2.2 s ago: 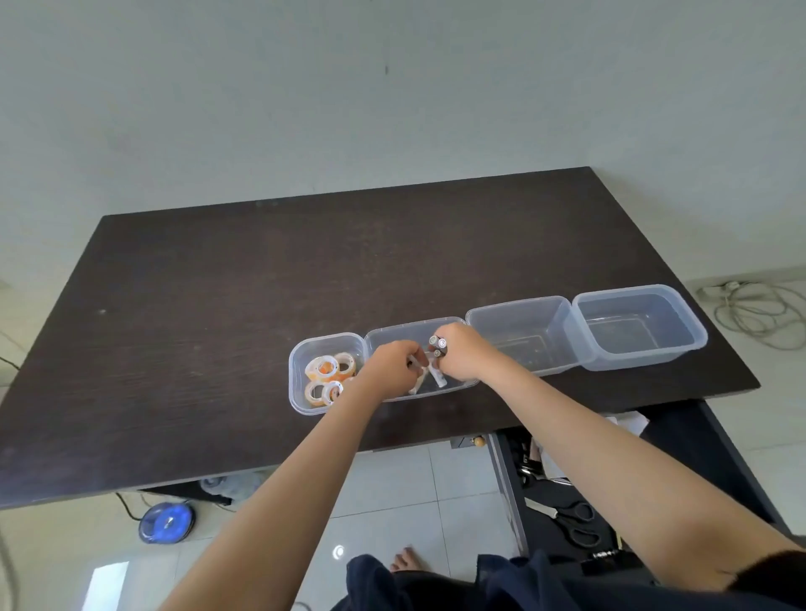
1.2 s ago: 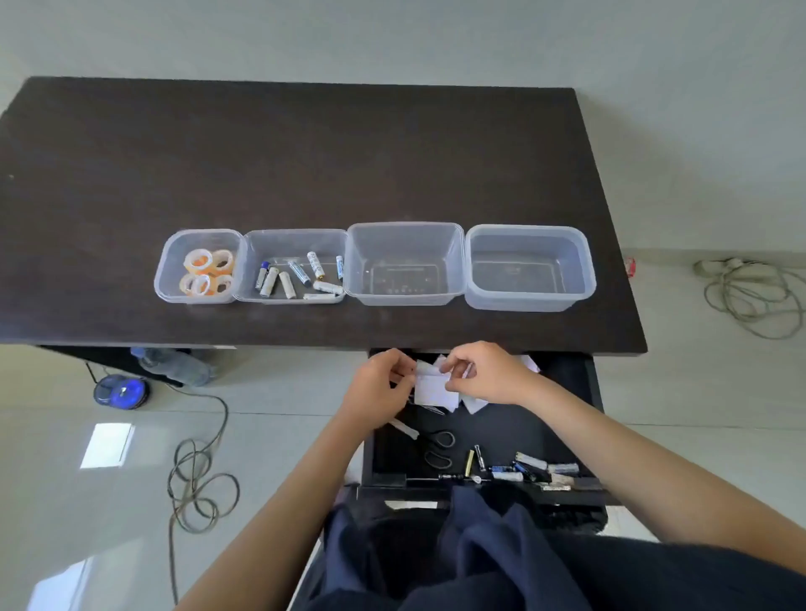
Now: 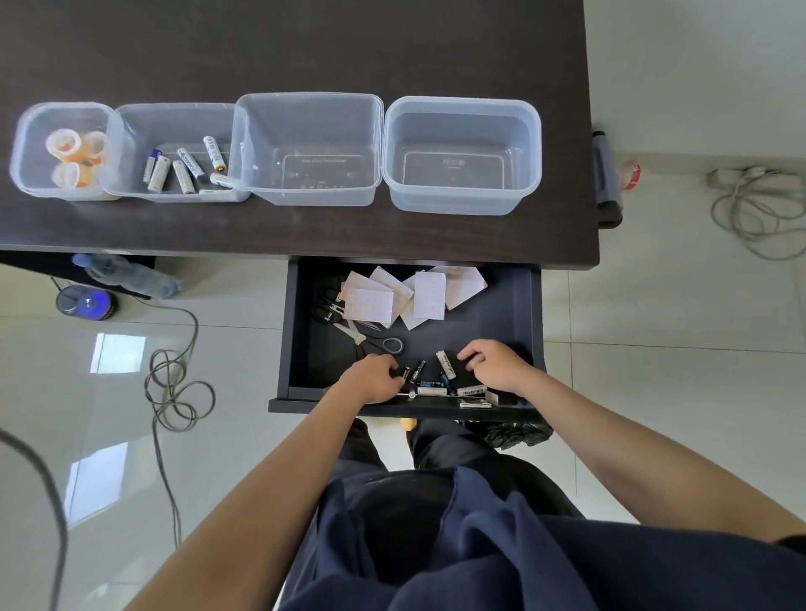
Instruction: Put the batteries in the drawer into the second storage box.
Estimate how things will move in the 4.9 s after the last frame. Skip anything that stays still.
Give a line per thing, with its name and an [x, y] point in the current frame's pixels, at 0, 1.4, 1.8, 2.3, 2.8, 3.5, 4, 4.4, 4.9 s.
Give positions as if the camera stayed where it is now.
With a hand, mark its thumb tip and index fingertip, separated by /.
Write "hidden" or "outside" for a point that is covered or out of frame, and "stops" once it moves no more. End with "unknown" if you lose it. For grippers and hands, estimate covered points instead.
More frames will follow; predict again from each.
handful of dark batteries: [413, 374] [404, 385] [398, 383] [400, 382] [391, 381] [333, 297] [151, 142] [187, 154] [195, 154]
handful of pale batteries: [447, 379] [424, 383] [417, 380] [416, 381] [414, 384] [381, 292] [183, 151] [192, 152] [204, 172]
left hand: [402, 378]/[394, 365] [395, 388]/[404, 378] [394, 386]/[397, 377] [400, 391]/[395, 390] [398, 393]/[394, 382] [330, 302]/[334, 298] [133, 137]/[141, 135] [148, 153]/[167, 136] [206, 194]/[214, 177]
right hand: [482, 361]/[460, 361] [420, 388]/[416, 373] [410, 389]/[406, 376] [401, 392]/[403, 378] [407, 395]/[414, 395] [370, 303]/[373, 307] [160, 169]/[182, 178] [171, 162]/[182, 159] [227, 189]/[222, 178]

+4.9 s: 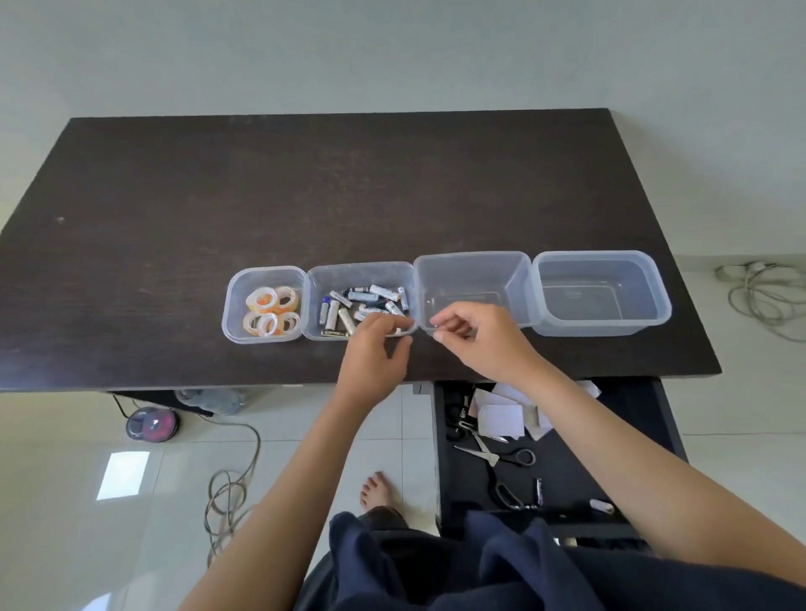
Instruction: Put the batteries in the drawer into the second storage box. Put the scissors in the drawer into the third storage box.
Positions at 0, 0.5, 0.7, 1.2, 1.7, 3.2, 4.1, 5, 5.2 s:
small bunch of mixed batteries: [539, 495] [539, 495] [539, 495] [539, 495] [537, 495] [466, 403] [359, 309] [366, 310] [366, 310]
left hand: [406, 337]/[411, 323] [513, 477]/[508, 479] [510, 478]/[502, 475] [503, 479]/[502, 466] [523, 505]/[530, 507] [450, 406]/[455, 402] [337, 319]/[347, 303] [499, 440]/[480, 402] [507, 445]/[474, 383]
right hand: [438, 335]/[431, 326] [567, 474]/[560, 469] [581, 483]/[573, 480] [584, 497]/[568, 495] [553, 505]/[536, 480] [489, 411]/[485, 409] [370, 306]/[368, 299] [537, 444]/[528, 427] [540, 441]/[537, 386]

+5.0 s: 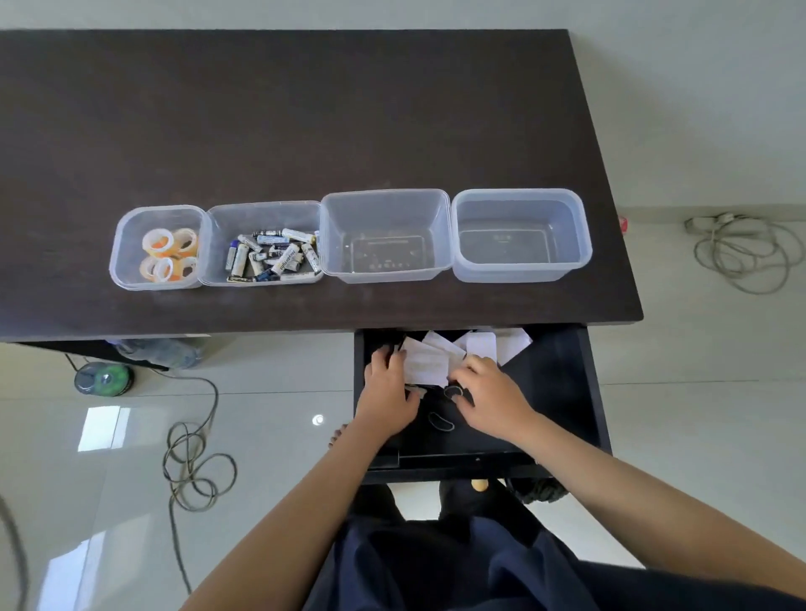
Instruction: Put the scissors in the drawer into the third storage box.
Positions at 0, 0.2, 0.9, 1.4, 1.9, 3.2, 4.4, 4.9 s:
bunch of black scissors: [389, 372] [389, 372] [389, 372] [389, 372] [419, 374] [413, 386] [417, 394] [367, 330]
black and grey scissors: [441, 408] [441, 408] [441, 408] [441, 408] [441, 408] [437, 429] [472, 390] [435, 323]
stack of green sticky notes: [426, 365] [426, 365] [453, 414] [451, 413] [450, 390] stops
green sticky note pad: [511, 344] [517, 338] [525, 373] [505, 371] [486, 368] [524, 344] stops
lilac sticky note pad: [481, 346] [480, 343] [504, 397] [493, 383] [479, 367] stops
left hand: [418, 388]/[404, 351] [430, 393]/[402, 333] [443, 438]/[430, 378] [441, 430]/[430, 368] [431, 437]/[416, 373] [422, 428]/[413, 375] [419, 414]/[408, 373] [388, 345]/[363, 304]
right hand: [455, 392]/[450, 376] [464, 390]/[466, 336] [482, 423]/[488, 380] [468, 421]/[449, 379] [493, 394]/[490, 357] [464, 442]/[457, 416] [484, 416]/[490, 407] [443, 358]/[454, 345]

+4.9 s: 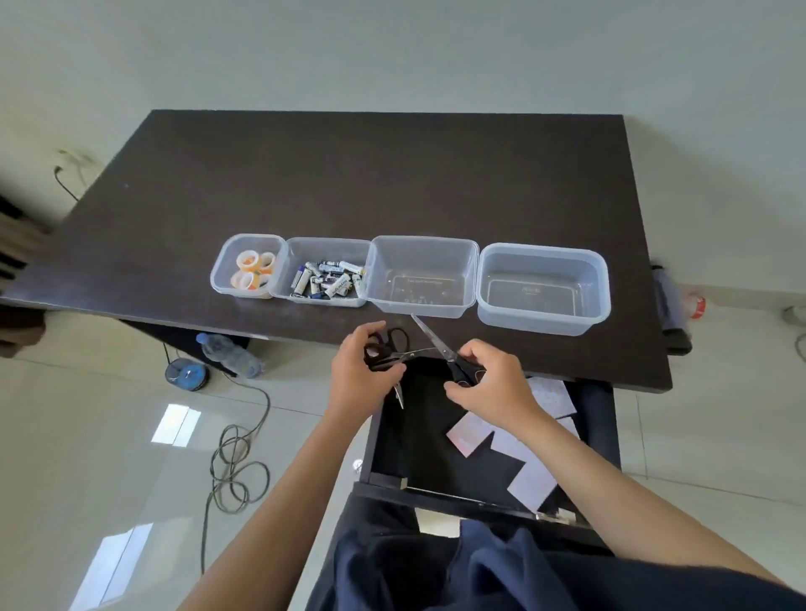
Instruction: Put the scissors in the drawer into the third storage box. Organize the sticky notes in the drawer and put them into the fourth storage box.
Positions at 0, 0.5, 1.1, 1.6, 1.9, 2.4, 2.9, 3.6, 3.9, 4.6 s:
bunch of black scissors: [390, 353] [421, 247] [416, 283] stops
black and grey scissors: [450, 355] [474, 282] [452, 265] [415, 273] [418, 284] [424, 287] stops
stack of green sticky notes: [469, 433] [469, 433] [469, 433] [469, 433] [469, 433] [469, 433] [470, 431] [509, 419] [502, 425] [465, 432]
left hand: [402, 366]/[387, 327] [426, 252]/[410, 232] [409, 270]/[404, 233] [392, 300]/[383, 230] [393, 299]/[389, 232] [450, 422]/[458, 401] [469, 465]/[470, 433] [495, 409]/[503, 406] [487, 422]/[494, 408] [457, 454]/[454, 414]
right hand: [448, 385]/[459, 374] [464, 312]/[482, 310] [441, 294]/[464, 274] [405, 288]/[419, 269] [418, 279]/[426, 267] [486, 437]/[489, 433] [531, 455]/[554, 437] [511, 426]/[529, 409] [505, 454]/[506, 434] [524, 423]/[534, 409]

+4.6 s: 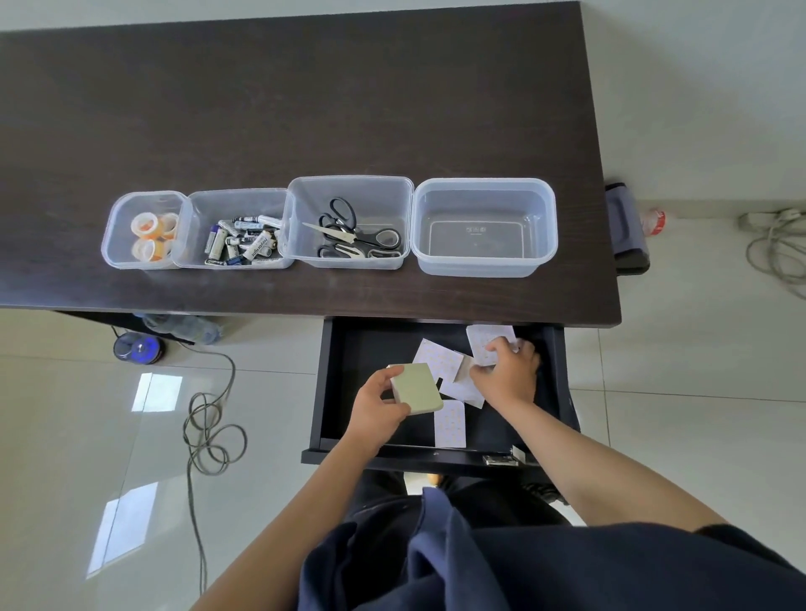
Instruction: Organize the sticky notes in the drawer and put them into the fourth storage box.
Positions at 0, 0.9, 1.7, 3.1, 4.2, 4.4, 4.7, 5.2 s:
stack of green sticky notes: [416, 388] [449, 393] [443, 376] [397, 406] [432, 385] [433, 383] [434, 379] [446, 371]
green sticky note pad: [491, 343] [461, 376] [446, 371] [398, 403] [429, 384] [430, 381] [431, 377] hidden
tan sticky note pad: [463, 384] hidden hidden [465, 395] [451, 373] [454, 366] [457, 361] [450, 363]
left hand: [408, 411]/[403, 371] [423, 411]/[442, 373] [431, 398]/[417, 346] [390, 425]/[381, 387] [430, 402]/[422, 361] [425, 398]/[419, 356] [424, 394]/[421, 351] [426, 390]/[425, 347]
right hand: [477, 369]/[488, 353] [453, 350]/[462, 337] [443, 380]/[463, 358] [468, 403]/[482, 398] [442, 377]/[453, 358] [448, 373]/[459, 345] [458, 364]/[478, 358] [461, 361]/[470, 332]

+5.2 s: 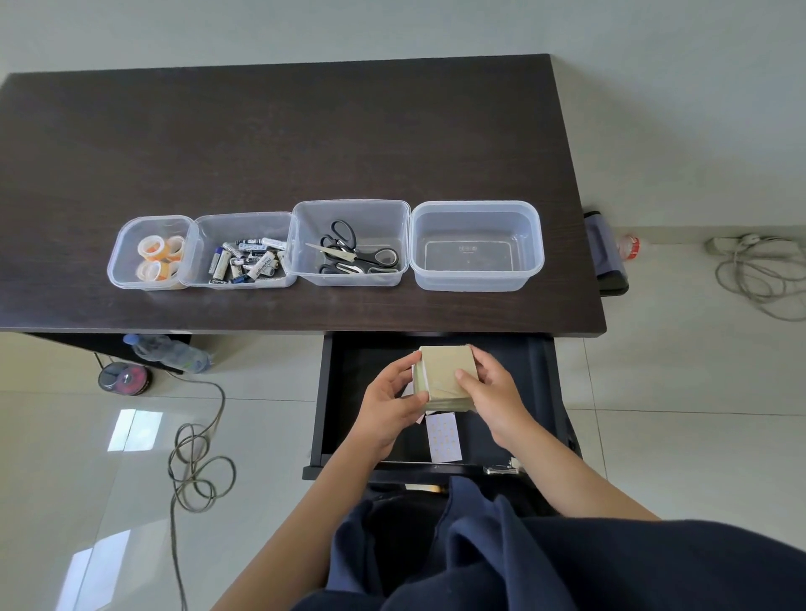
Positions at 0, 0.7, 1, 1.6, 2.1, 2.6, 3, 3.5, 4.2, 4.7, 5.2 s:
stack of green sticky notes: [445, 382] [419, 397] [401, 411] [393, 422] [401, 424] [421, 418] [423, 402] [425, 405] [396, 429] [395, 431] [399, 422]
tan sticky note pad: [448, 373] [420, 389] [402, 404] [393, 414] [402, 417] [417, 413] [422, 399] [425, 401] [397, 423] [397, 426] [402, 416]
lilac sticky note pad: [443, 437] [443, 437] [443, 437] [443, 437] [455, 430] [430, 387] [425, 384] [425, 398] [391, 419] [389, 421] [386, 411]
lilac sticky note pad: [430, 385] [430, 385] [430, 385] [430, 385] [430, 385] hidden hidden hidden [430, 386] [432, 400] [412, 376]
left hand: [427, 400]/[424, 359] [409, 401]/[408, 379] [393, 425]/[388, 392] [384, 435]/[378, 401] [393, 436]/[389, 403] [417, 421]/[408, 384] [419, 415]/[407, 375] [417, 410]/[407, 379] [385, 429]/[381, 405] [385, 430]/[381, 406] [390, 417]/[387, 389]
right hand: [458, 372]/[466, 344] [420, 401]/[440, 363] [433, 395]/[432, 386] [451, 436]/[450, 425] [449, 427]/[459, 425] [427, 412]/[431, 396] [432, 392]/[438, 373] [428, 410]/[435, 387] [435, 405]/[438, 367] [441, 414]/[443, 400] [425, 386]/[420, 373]

